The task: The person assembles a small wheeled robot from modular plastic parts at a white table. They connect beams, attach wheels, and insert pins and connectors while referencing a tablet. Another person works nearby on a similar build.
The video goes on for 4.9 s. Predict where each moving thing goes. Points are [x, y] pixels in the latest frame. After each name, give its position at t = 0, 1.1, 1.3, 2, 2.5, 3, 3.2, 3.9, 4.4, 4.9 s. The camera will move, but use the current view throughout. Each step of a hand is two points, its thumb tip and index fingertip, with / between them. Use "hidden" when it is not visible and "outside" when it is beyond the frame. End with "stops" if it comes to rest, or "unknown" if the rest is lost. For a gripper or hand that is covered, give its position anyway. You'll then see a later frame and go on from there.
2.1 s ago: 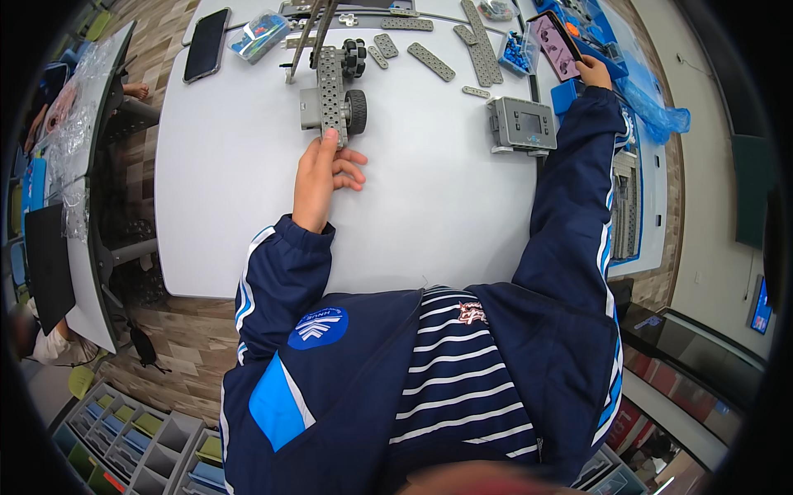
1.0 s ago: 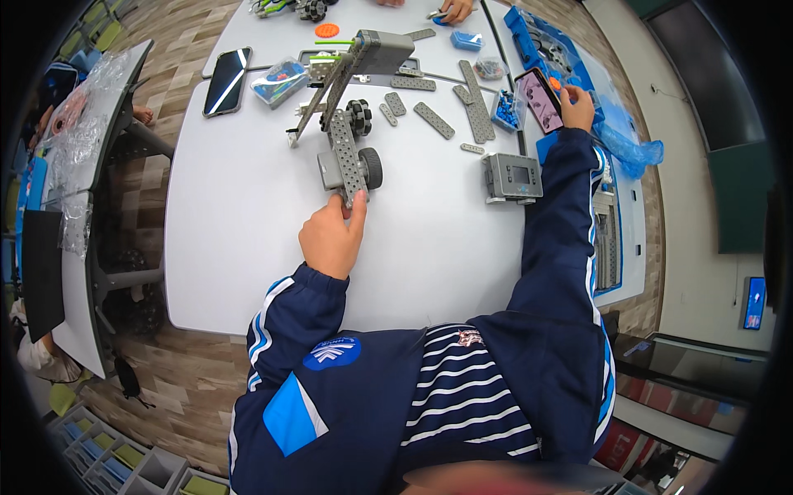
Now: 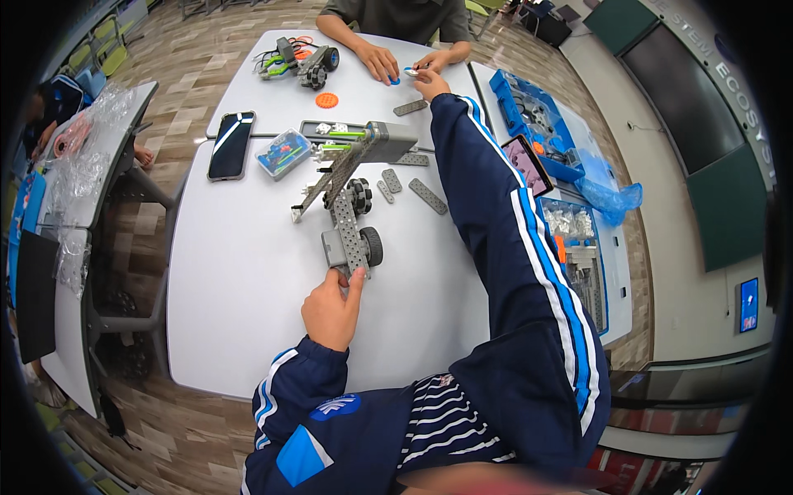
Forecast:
long gray perforated beam with white connector: hidden [460, 121] [357, 191] [338, 239] [325, 224] [325, 213] [324, 212] [325, 209] [339, 201] [341, 196]
left hand: [359, 272]/[345, 289] [304, 267]/[311, 296] [286, 278]/[315, 270] [353, 262]/[353, 242] [334, 235]/[335, 223] [338, 225]/[337, 214] [336, 223]/[333, 213] [335, 221]/[333, 212] [351, 217]/[347, 210] [342, 237]/[342, 227]
right hand: [414, 84]/[417, 71] [438, 196]/[434, 168] [396, 320]/[385, 306] [372, 335]/[354, 324] [412, 268]/[399, 255] [403, 180]/[403, 147] [391, 184]/[396, 139] [400, 189]/[406, 138] [404, 188]/[410, 140] [534, 170]/[545, 157]

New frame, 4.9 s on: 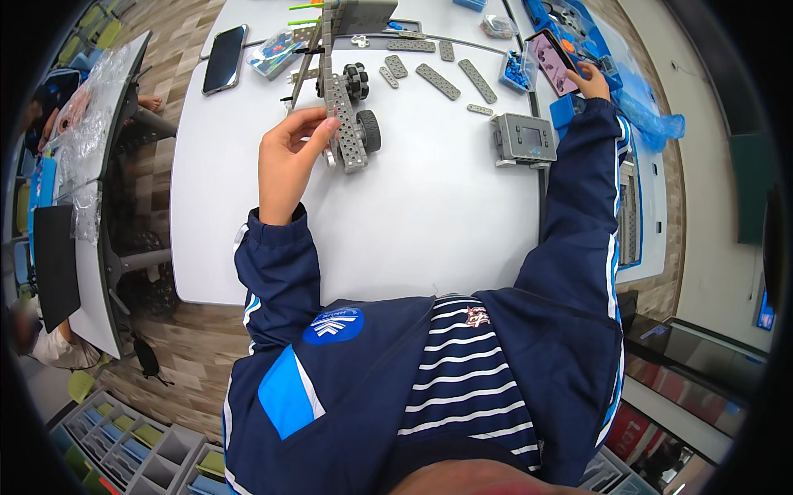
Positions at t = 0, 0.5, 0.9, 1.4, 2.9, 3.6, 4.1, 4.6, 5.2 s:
long gray perforated beam with white connector: [328, 78] [329, 82] [329, 80] [329, 80] [329, 78] [326, 86] [326, 86] [338, 91] [312, 101]
smartphone with pink instruction screen: [554, 63] [555, 62] [554, 62] [555, 63] [555, 62] [557, 61] [530, 73] stops
left hand: [331, 119]/[334, 112] [334, 131]/[332, 124] [333, 133]/[333, 128] [334, 132]/[332, 127] [340, 149]/[328, 130] [318, 130]/[316, 130] [340, 168]/[334, 131] [323, 179]/[322, 143] [301, 140]/[297, 130]
right hand: [566, 72]/[578, 62] [563, 81]/[571, 73] [568, 75]/[574, 71] [566, 77]/[572, 73] [564, 82]/[573, 70] [568, 72]/[573, 67] [493, 59]/[494, 40] [354, 140]/[354, 131] [354, 141]/[345, 130]

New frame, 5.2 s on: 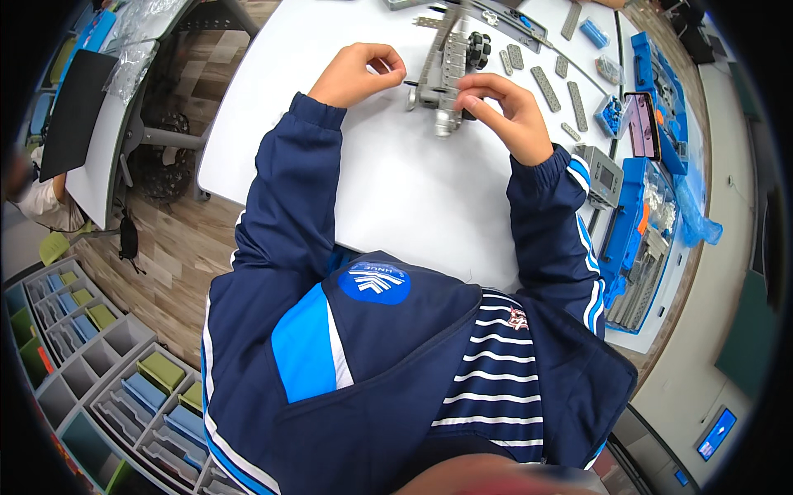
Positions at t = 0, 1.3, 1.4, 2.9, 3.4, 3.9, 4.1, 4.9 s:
gray wheeled robot assembly: [456, 62] [456, 62] [456, 62] [456, 62] [456, 62] [456, 62] [456, 62] [441, 55]
long gray perforated beam with white connector: [451, 45] [415, 47] stops
left hand: [401, 77]/[399, 66] [418, 89]/[420, 83] [418, 92]/[420, 86] [428, 118]/[435, 103] [429, 104]/[430, 99] [427, 97]/[424, 96] [424, 100]/[425, 98] [424, 109]/[428, 99]
right hand: [466, 101]/[458, 87] [423, 104]/[434, 86] [423, 106]/[434, 89] [424, 94]/[439, 91] [424, 95]/[439, 90] [431, 96]/[438, 88] [427, 94]/[435, 85] [423, 95]/[437, 98]

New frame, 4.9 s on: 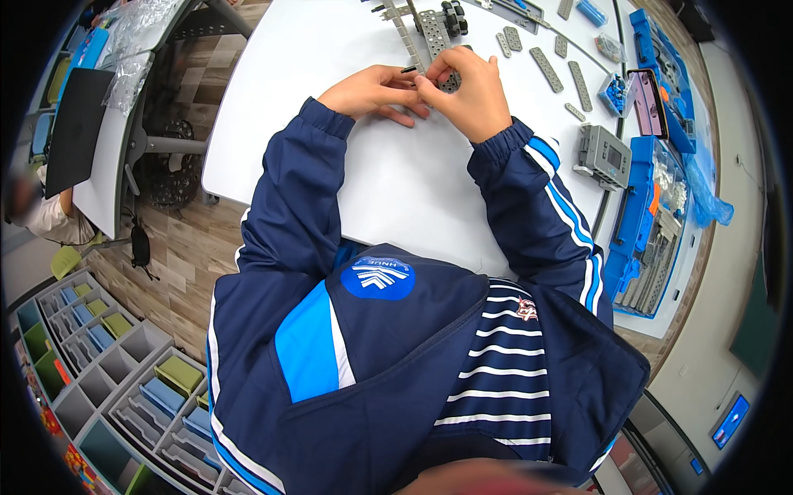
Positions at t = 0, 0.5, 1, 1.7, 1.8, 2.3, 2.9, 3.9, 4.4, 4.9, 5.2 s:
gray wheeled robot assembly: [435, 41] [439, 44] [443, 44] [444, 40] [445, 41] [445, 41] [445, 40] [445, 42] [447, 39] [446, 43] [457, 39]
long gray perforated beam with white connector: [405, 37] [404, 39] [391, 30] [384, 29] [385, 28] [384, 28] [384, 28] [385, 28] [385, 29] [388, 34] [410, 23]
right hand: [420, 82]/[435, 84] [489, 59]/[495, 54] [655, 121]/[672, 124] [651, 118]/[660, 110] [651, 119]/[660, 111] [650, 119]/[659, 113] [649, 117]/[660, 114] [659, 112]/[667, 110] [429, 3]/outside [360, 7]/outside outside

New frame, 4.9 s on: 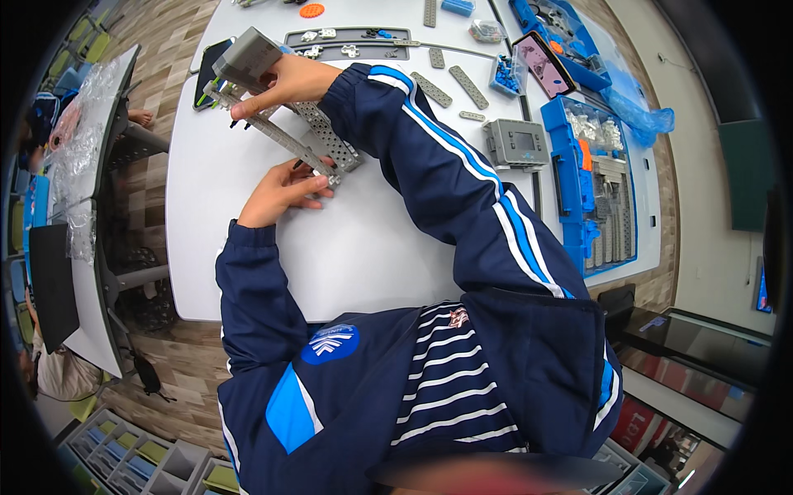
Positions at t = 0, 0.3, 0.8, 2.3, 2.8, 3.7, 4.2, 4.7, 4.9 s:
gray wheeled robot assembly: [318, 123] [324, 116] [365, 105] [397, 107] [397, 110] [399, 109] [402, 113] stops
long gray perforated beam with white connector: [273, 131] [285, 113] [344, 69] [393, 69] [394, 69] [397, 71] [409, 88] [409, 81] [408, 80]
left hand: [325, 176]/[328, 165] [324, 171]/[329, 162] [309, 132]/[319, 126] [320, 104]/[337, 101] [317, 105]/[335, 101] [319, 106]/[338, 102] [327, 108]/[347, 103] stops
right hand: [236, 123]/[240, 93] [257, 93]/[255, 69] [353, 35]/[364, 15] [460, 36]/[437, 15] [438, 54]/[428, 18] [444, 54]/[420, 31] [469, 99]/[437, 43] [405, 36]/[390, 27] [396, 42]/[383, 32]

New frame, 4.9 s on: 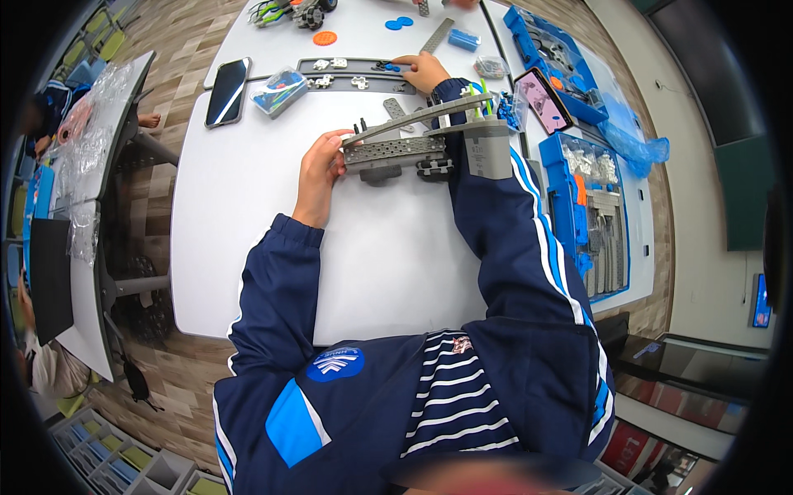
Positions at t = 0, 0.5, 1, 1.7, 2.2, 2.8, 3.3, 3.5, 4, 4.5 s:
left hand: [336, 138]/[354, 134] [337, 140]/[354, 135] [336, 138]/[353, 133] [336, 137]/[353, 132] [336, 137]/[352, 135] [353, 143]/[343, 114] [353, 140]/[342, 121] [351, 140]/[339, 124] [346, 139]/[338, 127] [344, 136]/[339, 126]
right hand: [403, 75]/[392, 64] [403, 77]/[392, 63] [403, 76]/[395, 61] [492, 91]/[466, 79] [511, 187]/[488, 82] [498, 207]/[492, 89] [485, 180]/[483, 95] [485, 180]/[484, 94] [490, 209]/[489, 85] [490, 208]/[486, 88]

